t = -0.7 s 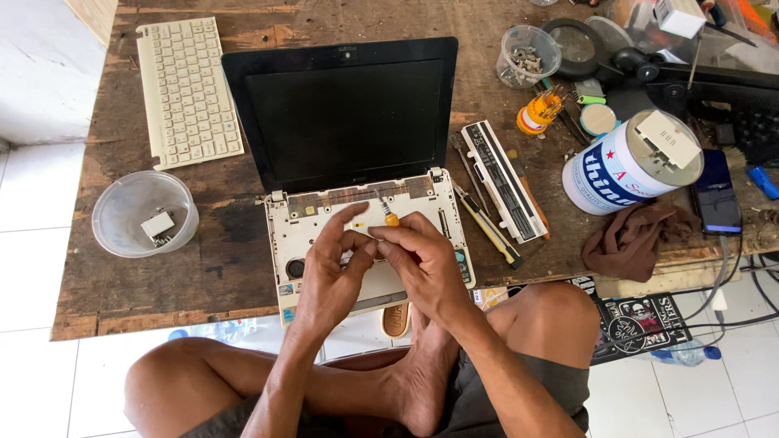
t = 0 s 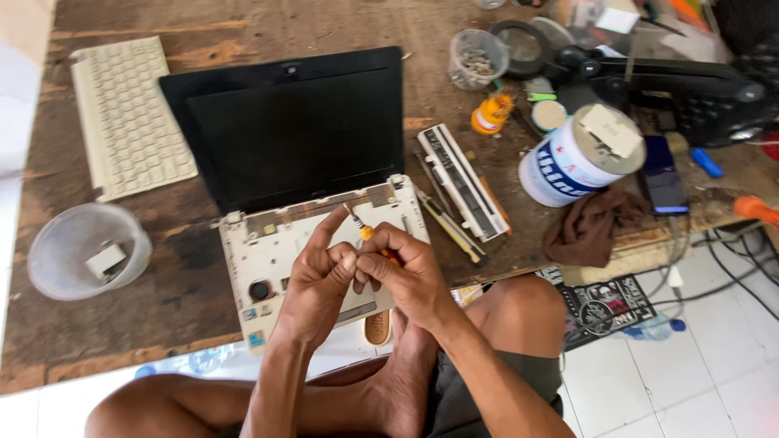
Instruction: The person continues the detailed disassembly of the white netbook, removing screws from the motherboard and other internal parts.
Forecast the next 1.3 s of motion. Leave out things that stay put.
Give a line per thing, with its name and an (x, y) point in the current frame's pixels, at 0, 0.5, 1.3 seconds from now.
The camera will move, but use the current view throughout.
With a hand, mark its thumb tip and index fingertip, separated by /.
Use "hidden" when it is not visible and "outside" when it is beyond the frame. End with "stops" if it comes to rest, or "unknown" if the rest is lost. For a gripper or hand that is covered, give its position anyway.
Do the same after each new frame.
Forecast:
left hand: (357, 256)/(349, 207) (262, 262)/(245, 228) (236, 253)/(200, 219)
right hand: (357, 259)/(356, 262) (591, 143)/(586, 153) (458, 220)/(451, 213)

